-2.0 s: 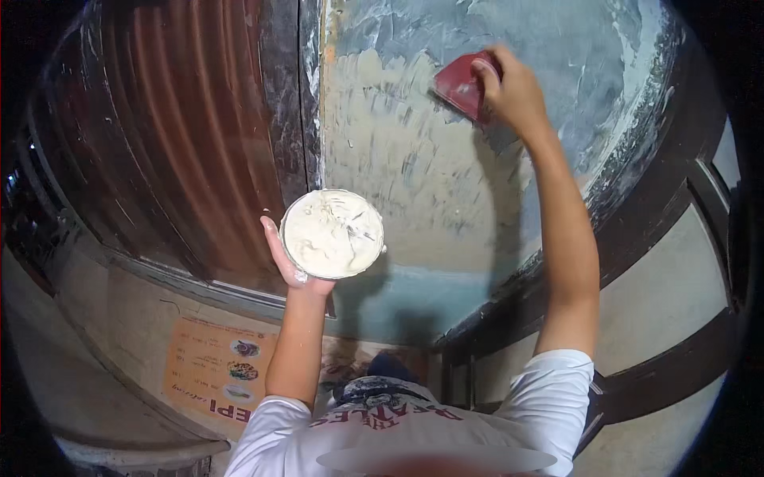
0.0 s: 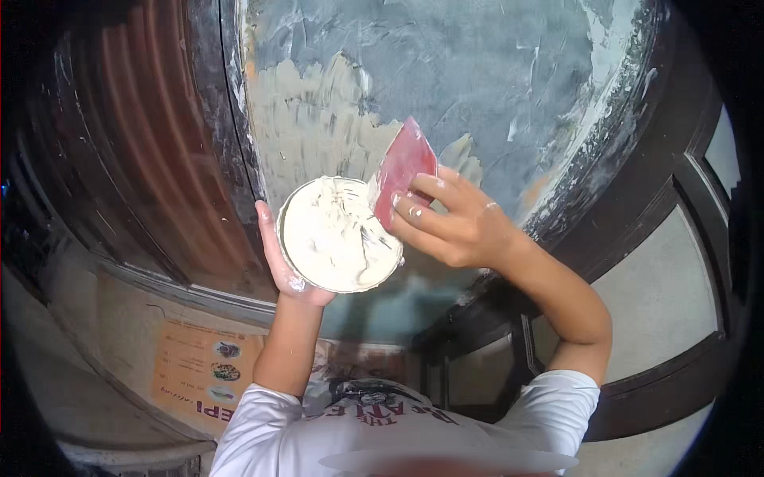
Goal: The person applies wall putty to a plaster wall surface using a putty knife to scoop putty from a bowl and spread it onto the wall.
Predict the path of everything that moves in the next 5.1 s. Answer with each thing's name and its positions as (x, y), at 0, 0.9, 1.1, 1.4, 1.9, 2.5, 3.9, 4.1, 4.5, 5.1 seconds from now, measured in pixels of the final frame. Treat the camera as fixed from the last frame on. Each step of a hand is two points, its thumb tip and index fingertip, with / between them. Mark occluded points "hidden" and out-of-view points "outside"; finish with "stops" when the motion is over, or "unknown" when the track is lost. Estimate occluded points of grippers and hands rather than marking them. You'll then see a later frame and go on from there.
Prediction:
round bowl of putty: (340, 235) (324, 231) (317, 230) (316, 229) (313, 230) (309, 233) (304, 236) stops
red plastic putty scraper: (403, 169) (401, 82) (405, 77) (395, 85) (397, 82) (403, 80) (406, 103) (408, 91) (403, 93) (397, 60)
left hand: (256, 204)/(332, 179) (247, 208)/(313, 181) (242, 209)/(306, 181) (241, 209)/(306, 182) (238, 212)/(300, 183) (235, 217)/(297, 187) (232, 220)/(292, 190) stops
right hand: (418, 230)/(402, 215) (416, 66)/(410, 50) (418, 59)/(415, 43) (411, 65)/(405, 48) (410, 64)/(408, 47) (417, 61)/(415, 48) (422, 84)/(419, 69) (422, 74)/(420, 60) (417, 73)/(415, 57) (409, 44)/(408, 28)

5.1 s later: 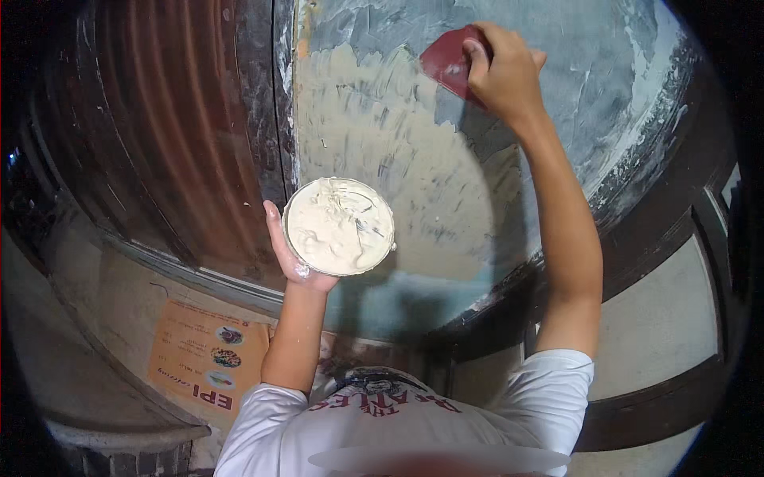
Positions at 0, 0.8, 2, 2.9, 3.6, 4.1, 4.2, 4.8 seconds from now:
round bowl of putty: (339, 227) (331, 226) (346, 230) (350, 232) (351, 235) (362, 237) (365, 236) (369, 231)
red plastic putty scraper: (454, 62) (441, 105) (479, 74) (470, 89) (466, 90) (463, 100) (460, 92) (434, 175)
left hand: (264, 204)/(330, 179) (258, 205)/(322, 179) (270, 206)/(336, 183) (273, 208)/(340, 185) (278, 210)/(342, 189) (292, 206)/(359, 190) (295, 205)/(362, 189) (293, 196)/(366, 180)
right hand: (468, 48)/(468, 32) (455, 85)/(453, 69) (493, 57)/(496, 44) (483, 73)/(485, 58) (480, 72)/(481, 57) (481, 77)/(481, 64) (476, 71)/(477, 59) (468, 175)/(451, 162)

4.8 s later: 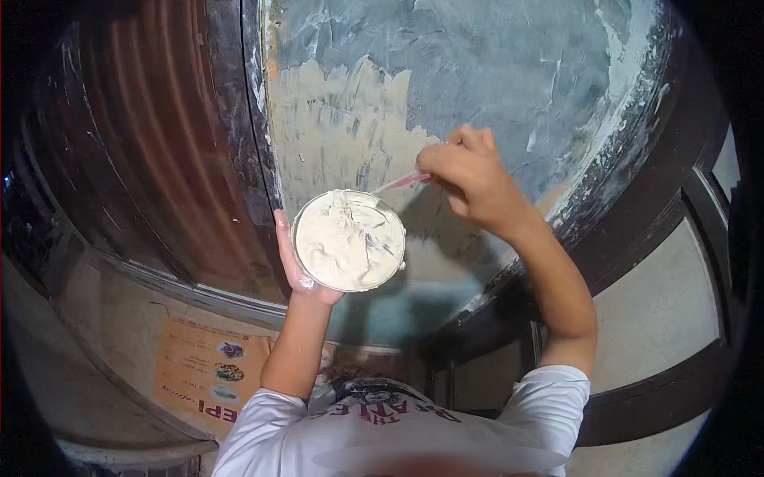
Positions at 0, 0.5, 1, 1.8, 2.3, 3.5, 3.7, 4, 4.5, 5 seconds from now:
red plastic putty scraper: (406, 181) (405, 192) (400, 189) (407, 189) (445, 114) (441, 118) (455, 96) (443, 108) (456, 82) (423, 194)
left hand: (272, 213)/(342, 192) (272, 215)/(343, 194) (274, 215)/(348, 195) (285, 206)/(359, 189) (281, 207)/(350, 190) (270, 217)/(336, 200) (273, 217)/(340, 198) (272, 219)/(339, 199) (270, 225)/(338, 202) (275, 213)/(347, 191)
right hand: (441, 179)/(421, 167) (419, 237)/(403, 223) (411, 232)/(396, 218) (425, 217)/(410, 201) (464, 106)/(462, 86) (455, 104)/(457, 85) (465, 88)/(469, 68) (454, 95)/(456, 76) (469, 70)/(473, 53) (449, 185)/(440, 165)

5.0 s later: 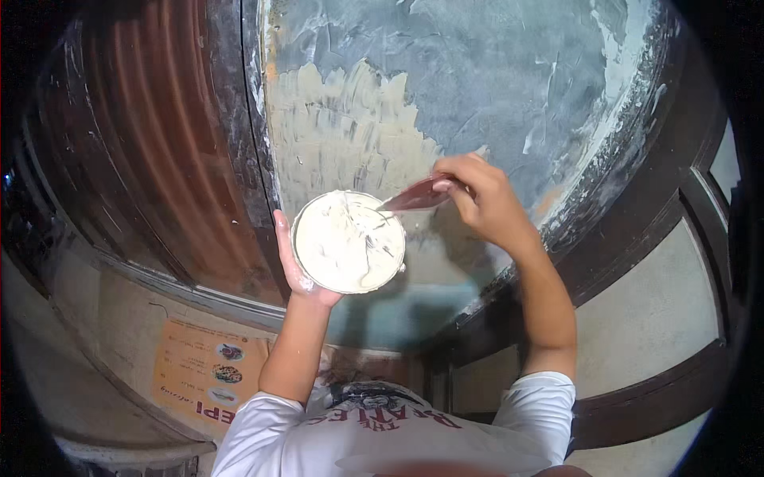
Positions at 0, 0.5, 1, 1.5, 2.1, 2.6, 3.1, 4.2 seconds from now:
round bowl of putty: (349, 242) (361, 254) (369, 267) (368, 274) (355, 266) (336, 259) (329, 261) (329, 265)
red plastic putty scraper: (420, 196) (455, 204) (447, 234) (442, 264) (419, 255) (393, 241) (374, 252) (462, 88)
left hand: (275, 213)/(345, 193) (284, 224)/(355, 201) (295, 241)/(364, 219) (295, 255)/(356, 227) (284, 244)/(348, 221) (272, 229)/(335, 214) (268, 225)/(331, 218) (270, 234)/(329, 224)
right hand: (446, 187)/(438, 168) (454, 174)/(451, 171) (480, 253)/(461, 236) (465, 283)/(449, 274) (444, 272)/(428, 260) (420, 259)/(406, 246) (397, 269)/(381, 256) (481, 78)/(483, 65)

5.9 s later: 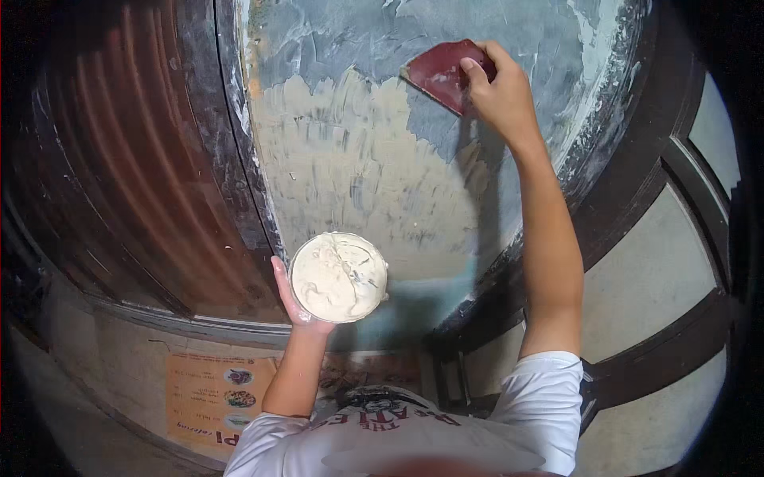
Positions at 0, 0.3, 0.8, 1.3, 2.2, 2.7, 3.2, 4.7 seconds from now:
round bowl of putty: (338, 278) (340, 277) (339, 277) (338, 275) (333, 274) (332, 261) hidden (351, 246)
red plastic putty scraper: (444, 75) (437, 89) (444, 77) (449, 95) (443, 91) (433, 97) (400, 209) (414, 200)
left hand: (270, 259)/(325, 236) (270, 259)/(326, 236) (271, 258)/(332, 235) (269, 259)/(324, 234) (264, 259)/(320, 234) (257, 245)/(318, 217) unknown
right hand: (463, 65)/(464, 56) (454, 76)/(456, 66) (461, 69)/(462, 60) (468, 83)/(467, 73) (462, 79)/(462, 69) (464, 94)/(458, 75) (423, 243)/(404, 230) (444, 212)/(423, 193)

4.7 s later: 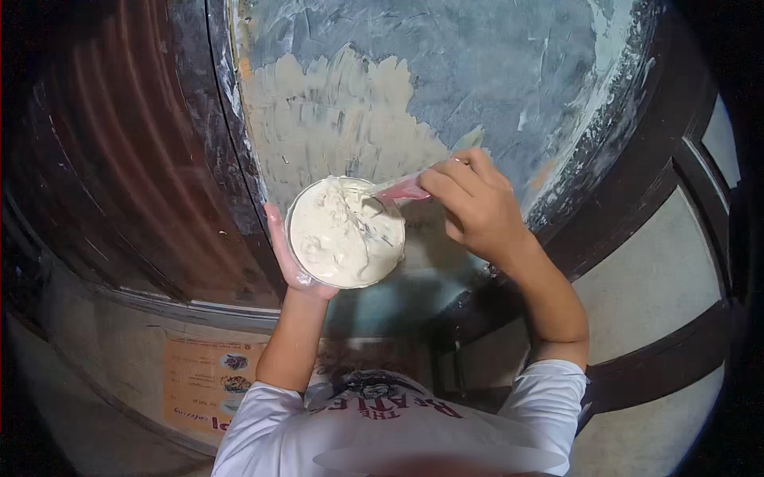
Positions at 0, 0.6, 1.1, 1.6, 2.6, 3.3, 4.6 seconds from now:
round bowl of putty: (345, 233) (343, 240) (335, 244) (333, 244) (326, 248) (333, 254) (377, 261)
red plastic putty scraper: (412, 186) (453, 109) (454, 100) (459, 93) (448, 106) (466, 86) (456, 228)
left hand: (265, 206)/(337, 181) (267, 216)/(333, 189) (260, 222)/(326, 195) (257, 224)/(322, 196) (253, 229)/(316, 200) (256, 237)/(321, 207) (294, 247)/(361, 211)
right hand: (445, 201)/(422, 179) (475, 98)/(472, 83) (476, 87)/(474, 74) (481, 81)/(478, 67) (475, 88)/(470, 75) (486, 79)/(482, 66) (480, 248)/(461, 241)

